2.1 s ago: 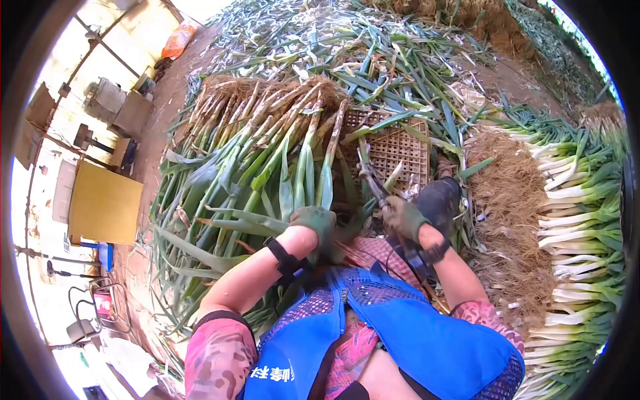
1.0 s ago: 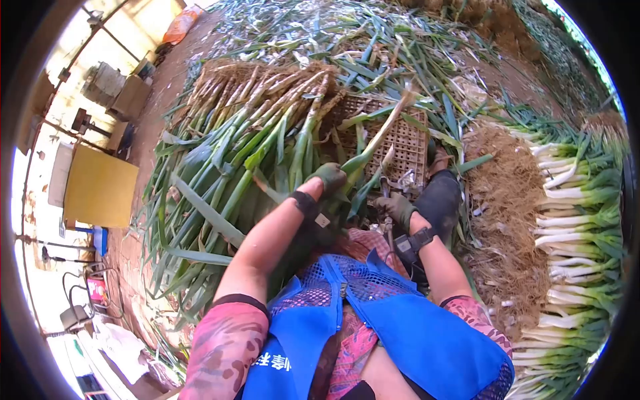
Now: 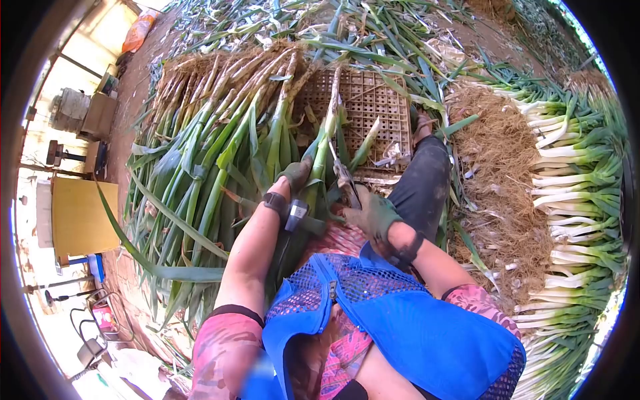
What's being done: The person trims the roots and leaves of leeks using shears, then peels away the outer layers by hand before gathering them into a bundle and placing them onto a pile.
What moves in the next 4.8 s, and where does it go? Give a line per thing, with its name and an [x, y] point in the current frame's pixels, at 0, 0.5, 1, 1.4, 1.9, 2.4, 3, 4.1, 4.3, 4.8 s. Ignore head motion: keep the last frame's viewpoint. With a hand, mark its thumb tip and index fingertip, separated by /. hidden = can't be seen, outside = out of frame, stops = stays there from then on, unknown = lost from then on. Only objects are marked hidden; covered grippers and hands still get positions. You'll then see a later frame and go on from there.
metal spray gun with hose: [345, 180] [350, 169] [352, 118] [360, 113] [355, 165] [356, 188] [359, 147] [359, 165] [361, 126] [374, 140]
leek: [320, 160] [322, 151] [346, 145] [359, 150] [371, 155] stops
leek: [275, 135] [275, 135] [275, 135] [275, 135] [287, 127] [322, 146] [325, 149] [326, 154] [333, 151] [346, 159]
left hand: [311, 156]/[310, 172] [312, 171]/[309, 172] [336, 175]/[320, 175] [338, 188]/[321, 192] [292, 150]/[277, 144] [321, 158]/[312, 158] [321, 163]/[313, 159] [311, 162]/[304, 157] [325, 153]/[314, 149] [302, 153]/[295, 145]
right hand: [349, 211]/[355, 192] [355, 202]/[362, 187] [350, 133]/[362, 130] [350, 130]/[367, 128] [353, 188]/[367, 173] [363, 229]/[368, 206] [351, 162]/[360, 161] [361, 190]/[369, 178] [359, 142]/[366, 145] [373, 162]/[384, 155]

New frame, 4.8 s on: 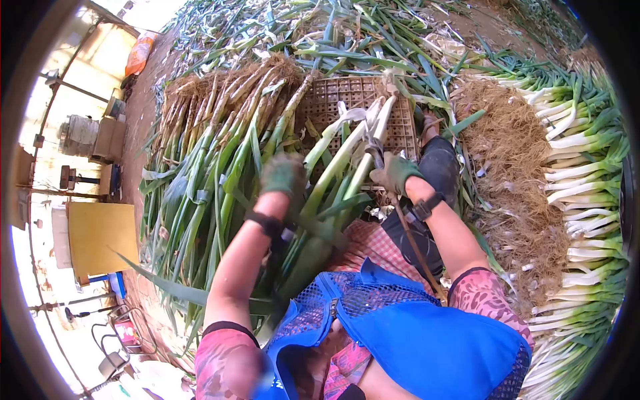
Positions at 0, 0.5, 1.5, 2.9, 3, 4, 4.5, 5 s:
metal spray gun with hose: [375, 151] [370, 185] [360, 143] [349, 177] [353, 165] [362, 137] [366, 115] [368, 141]
leek: [274, 140] [302, 161] [332, 155] [323, 160] [324, 162] [329, 154] [329, 147] [347, 147]
left hand: [302, 171]/[295, 164] [294, 185]/[285, 182] [326, 178]/[315, 167] [321, 169]/[314, 164] [325, 175]/[315, 169] [321, 170]/[320, 159] [322, 172]/[320, 159] [314, 165]/[303, 145]
right hand: [374, 174]/[386, 165] [366, 208]/[373, 190] [353, 161]/[360, 167] [350, 205]/[362, 192] [348, 192]/[360, 183] [355, 152]/[364, 156] [358, 130]/[367, 135] [362, 159]/[371, 157]

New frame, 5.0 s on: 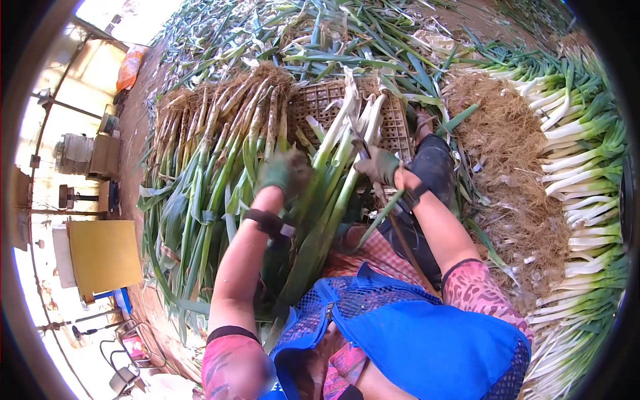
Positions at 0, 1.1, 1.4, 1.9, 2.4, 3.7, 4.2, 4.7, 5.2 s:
metal spray gun with hose: [361, 146] [354, 200] [350, 187] [350, 219] [347, 206] [344, 199] [359, 200] [362, 192] [349, 183]
slender leek: [282, 143] [313, 167] [318, 171] [317, 173] [318, 170] [298, 159] [277, 161] [85, 341] hidden
left hand: [308, 174]/[296, 155] [313, 181]/[301, 179] [319, 186]/[310, 181] [321, 186]/[309, 177] [321, 191]/[308, 181] [295, 183]/[305, 172] [288, 171]/[286, 164] [89, 346]/[82, 341] [248, 177]/[241, 166]
right hand: [356, 165]/[365, 162] [356, 234]/[359, 221] [350, 212]/[356, 208] [361, 257]/[370, 237] [351, 235]/[360, 219] [350, 228]/[353, 216] [360, 229]/[369, 225] [362, 218]/[370, 207] [348, 209]/[360, 198]

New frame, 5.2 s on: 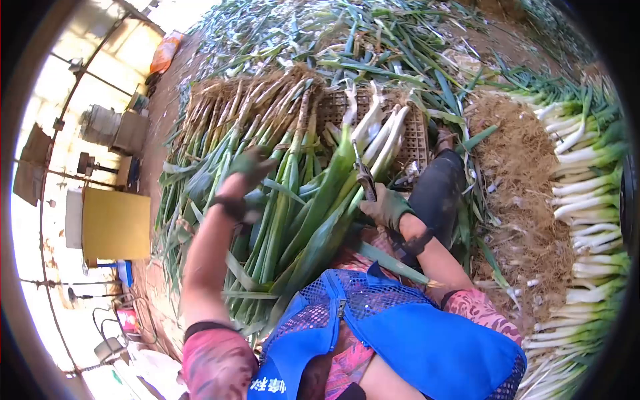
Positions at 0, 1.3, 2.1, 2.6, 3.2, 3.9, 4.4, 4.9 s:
metal spray gun with hose: [366, 181] [369, 179] [369, 131] [369, 136] [379, 168] [363, 189] [359, 188] [368, 131]
leek: [295, 152] [342, 166] [342, 155] [348, 157] [337, 146] stops
slender leek: hidden [312, 147] [312, 147] [312, 147] [309, 138] [330, 152] [330, 154] [335, 153]
left hand: [274, 163]/[268, 153] [348, 182]/[336, 183] [337, 170]/[329, 167] [350, 187]/[335, 181] [335, 153]/[324, 154] [335, 170]/[331, 164] stops
right hand: [362, 204]/[375, 197] [366, 203]/[374, 201] [362, 147]/[370, 157] [362, 154]/[372, 159] [374, 188]/[384, 185] [365, 217]/[375, 210] [361, 217]/[374, 208] [363, 150]/[370, 155]

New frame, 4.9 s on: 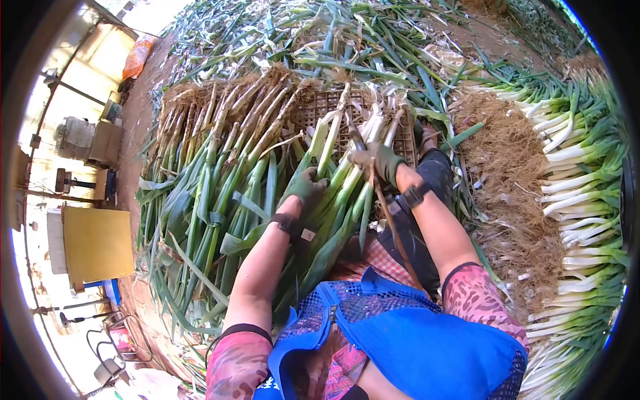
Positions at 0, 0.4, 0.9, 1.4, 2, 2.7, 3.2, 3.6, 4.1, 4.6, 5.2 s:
metal spray gun with hose: [357, 139] [355, 133] [352, 139] [356, 176] [363, 183] [365, 215] [374, 204] [380, 188] [368, 199] [369, 186] [372, 239]
thick leek: hidden hidden [211, 157] [212, 162] [220, 157] [331, 174] [342, 173] [343, 173] [333, 172] [344, 173] [339, 179]
left hand: [325, 180]/[321, 173] [325, 181]/[325, 177] [326, 181]/[325, 178] [245, 169]/[239, 161] [221, 162]/[215, 170] [324, 184]/[322, 183] [339, 198]/[326, 198] [339, 191]/[332, 190] [315, 206]/[329, 199] [340, 205]/[343, 187] [330, 192]/[329, 192]
right hand: [352, 159]/[360, 164] [346, 148]/[357, 156] [345, 149]/[357, 154] [357, 201]/[366, 193] [362, 211]/[371, 201] [365, 246]/[372, 240] [372, 233]/[380, 228] [375, 213]/[384, 210] [366, 230]/[373, 223] [368, 212]/[377, 206] [380, 279]/[389, 260]

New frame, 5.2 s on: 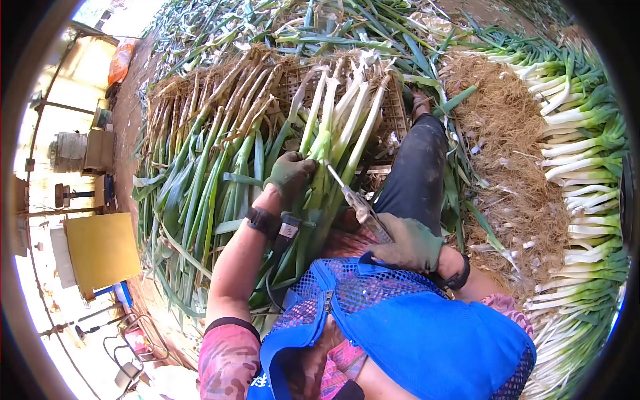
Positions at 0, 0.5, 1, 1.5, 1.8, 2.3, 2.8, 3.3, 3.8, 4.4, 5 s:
metal spray gun with hose: [360, 208] [344, 129] [358, 183] [362, 168] [347, 106] [337, 115] [353, 111] [312, 113] [327, 124] [330, 123] [349, 136]
thick leek: [321, 148] [319, 141] [316, 142] [318, 153] [321, 165] [324, 157] [327, 155] [322, 160] stops
left hand: [315, 163]/[315, 164] [316, 159]/[305, 144] [310, 167]/[315, 165] [329, 171]/[332, 175] [331, 187]/[332, 186] [336, 190]/[338, 188] [332, 188]/[335, 187] [326, 186]/[330, 185] stops
right hand: [371, 250]/[381, 230] [341, 146]/[352, 155] [360, 209]/[368, 202] [363, 199]/[374, 191] [342, 128]/[350, 127] [348, 146]/[340, 123] [369, 137]/[363, 120] [337, 142]/[333, 126] [333, 151]/[334, 125] [326, 148]/[335, 130] [343, 150]/[355, 157]

